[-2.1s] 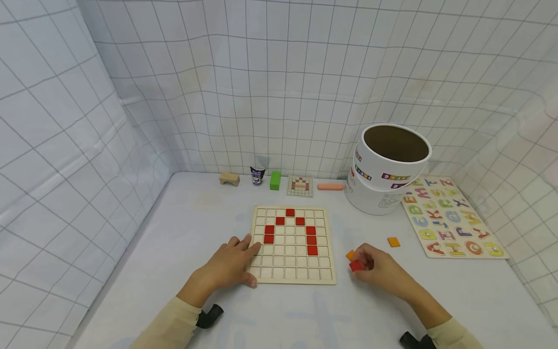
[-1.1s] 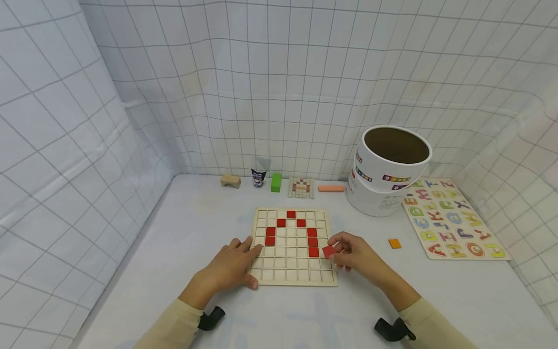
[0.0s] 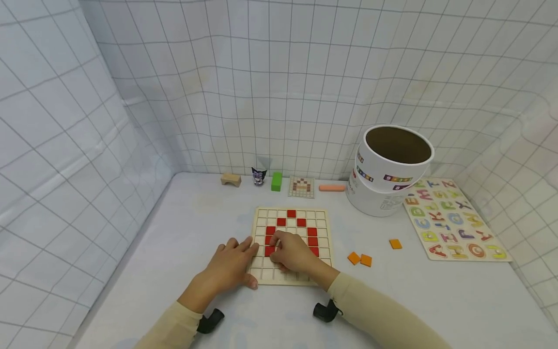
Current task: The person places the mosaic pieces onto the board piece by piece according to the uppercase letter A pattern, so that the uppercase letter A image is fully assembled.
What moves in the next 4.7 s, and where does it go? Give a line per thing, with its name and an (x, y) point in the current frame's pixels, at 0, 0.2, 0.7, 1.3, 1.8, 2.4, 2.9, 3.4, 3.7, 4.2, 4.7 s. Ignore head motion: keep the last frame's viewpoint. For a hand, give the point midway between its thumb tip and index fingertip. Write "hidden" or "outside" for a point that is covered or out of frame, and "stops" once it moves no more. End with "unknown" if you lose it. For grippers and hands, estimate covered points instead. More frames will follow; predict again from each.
orange square mosaic tile: (396, 244) (396, 244) (396, 244) (396, 243) (395, 243) (395, 243) (391, 241) (383, 235) (358, 228) (291, 237) (281, 241)
right hand: (262, 252) (261, 252) (263, 250) (376, 237) (383, 242) (383, 245) (380, 243) (373, 234) (350, 227) (283, 237) (274, 241)

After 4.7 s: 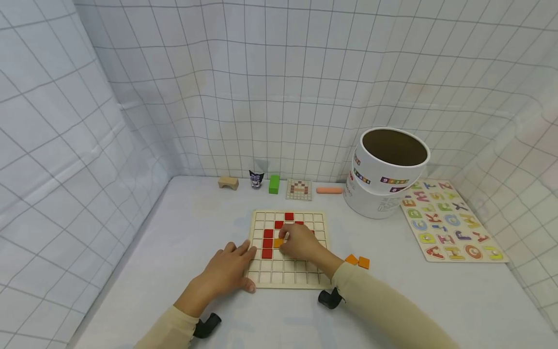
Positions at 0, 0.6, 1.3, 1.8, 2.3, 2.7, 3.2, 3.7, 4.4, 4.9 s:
orange square mosaic tile: (364, 263) (364, 263) (364, 263) (363, 262) (363, 264) (366, 255) (363, 252) (361, 251) (307, 242) (288, 243)
right hand: (272, 244) (335, 249) (356, 258) (352, 263) (352, 266) (355, 255) (352, 251) (350, 249) (298, 241) (283, 244)

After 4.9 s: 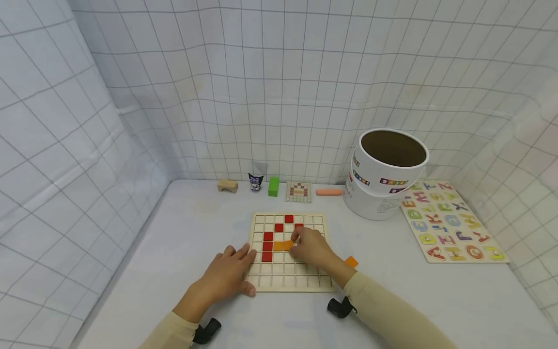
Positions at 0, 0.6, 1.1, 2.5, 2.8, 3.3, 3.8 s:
orange square mosaic tile: (351, 262) (351, 262) (351, 262) (354, 251) (348, 243) (329, 236) (304, 241)
right hand: (283, 247) (281, 246) (325, 236) (342, 251) (338, 243) (320, 236) (294, 241)

